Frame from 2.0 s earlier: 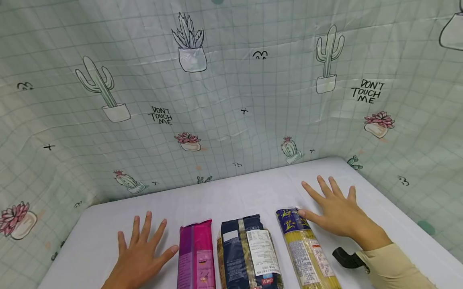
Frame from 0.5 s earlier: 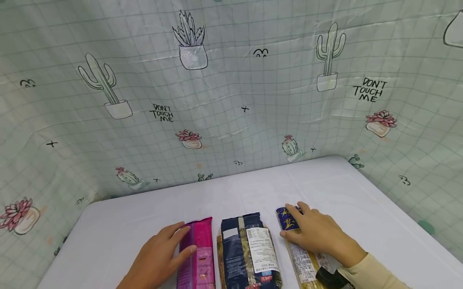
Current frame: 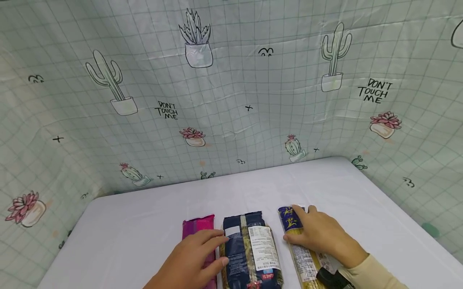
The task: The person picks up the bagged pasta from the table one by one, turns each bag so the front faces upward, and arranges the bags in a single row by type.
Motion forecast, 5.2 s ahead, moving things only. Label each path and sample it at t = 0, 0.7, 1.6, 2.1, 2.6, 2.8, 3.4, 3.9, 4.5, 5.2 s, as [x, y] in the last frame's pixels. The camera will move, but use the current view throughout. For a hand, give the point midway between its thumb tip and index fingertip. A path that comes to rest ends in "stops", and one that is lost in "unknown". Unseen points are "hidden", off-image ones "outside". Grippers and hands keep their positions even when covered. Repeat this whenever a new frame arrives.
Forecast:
yellow spaghetti bag with blue ends: [309, 256] [308, 255] [308, 253] [306, 253] [305, 250] [304, 247] [303, 233] [302, 225] [301, 224] [296, 225]
left hand: [231, 247] [284, 275] unknown
right hand: [288, 220] [291, 217] [293, 212] [292, 222] [293, 217] [293, 213] [300, 191] [302, 185] stops

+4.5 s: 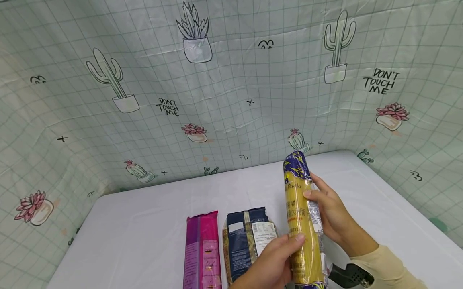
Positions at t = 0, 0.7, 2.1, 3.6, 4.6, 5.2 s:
yellow spaghetti bag with blue ends: [304, 220] [299, 220] [290, 211] [287, 189] [295, 194] [301, 194]
left hand: [310, 233] [305, 234] [283, 215] [285, 181] [292, 183] [298, 181]
right hand: [304, 180] [301, 180] [287, 200] [296, 194] [302, 197] [308, 197]

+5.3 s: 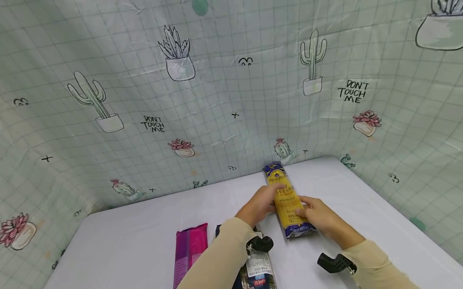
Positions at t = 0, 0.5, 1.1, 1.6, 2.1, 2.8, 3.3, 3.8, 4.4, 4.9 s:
navy Agnesi fusilli bag: [247, 260] [247, 260] [247, 260] [247, 260] [247, 260] [247, 260] [243, 259] [242, 251] [233, 248] [232, 248]
left hand: [284, 187] [287, 185] [283, 192] [277, 204] [262, 220] [226, 236] [220, 242] [229, 231] [224, 226] [227, 222]
right hand: [296, 203] [298, 201] [302, 197] [282, 204] [263, 228] [257, 231] [255, 233] [258, 217] [255, 222] [247, 230]

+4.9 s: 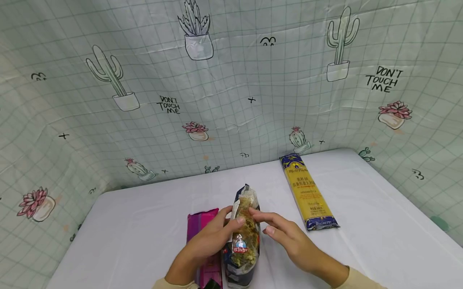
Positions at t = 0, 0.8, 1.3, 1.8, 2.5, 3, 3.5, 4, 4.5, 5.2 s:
navy Agnesi fusilli bag: [243, 235] [239, 234] [237, 228] [242, 226] [252, 222] [259, 215] [260, 216] [257, 209] [243, 200] [249, 203]
left hand: [240, 210] [237, 212] [234, 207] [232, 204] [238, 208] [239, 204] [249, 213] [246, 208] [236, 202] [240, 203]
right hand: [262, 219] [269, 215] [266, 220] [261, 223] [267, 215] [273, 207] [273, 209] [276, 202] [268, 209] [267, 212]

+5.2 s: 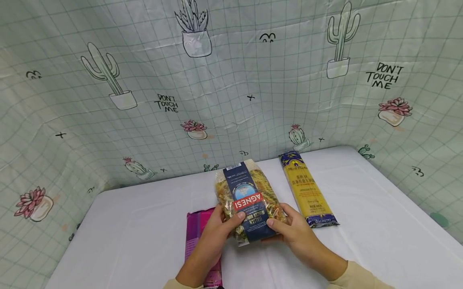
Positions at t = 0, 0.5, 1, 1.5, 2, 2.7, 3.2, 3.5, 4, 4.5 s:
navy Agnesi fusilli bag: [249, 201] [255, 195] [264, 188] [269, 189] stops
left hand: [239, 202] [247, 195] [259, 186] [265, 187] [263, 189] [254, 191] [249, 197] [245, 207] [242, 214] [236, 215]
right hand: [267, 210] [271, 204] [289, 193] [292, 193] [290, 193] [290, 195] [294, 191] [291, 196] [278, 208] [266, 222]

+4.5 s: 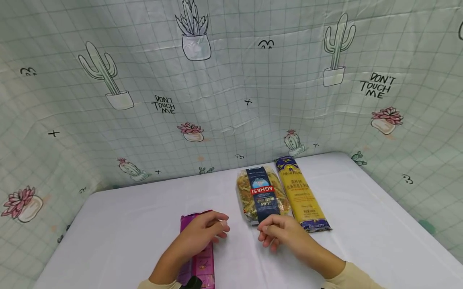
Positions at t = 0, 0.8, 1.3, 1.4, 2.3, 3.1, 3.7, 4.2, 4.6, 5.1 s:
pink spaghetti bag: [198, 257] [198, 257] [198, 257] [198, 257] [198, 257] [197, 256] [196, 257] [197, 255] [197, 253] [203, 246]
left hand: [230, 218] [208, 221] [200, 224] [201, 226] [209, 235] [207, 237] [204, 235] [204, 231] [205, 224] [207, 218]
right hand: [261, 226] [257, 237] [256, 239] [256, 239] [256, 238] [253, 240] [218, 253] [215, 254] [215, 253] [215, 245]

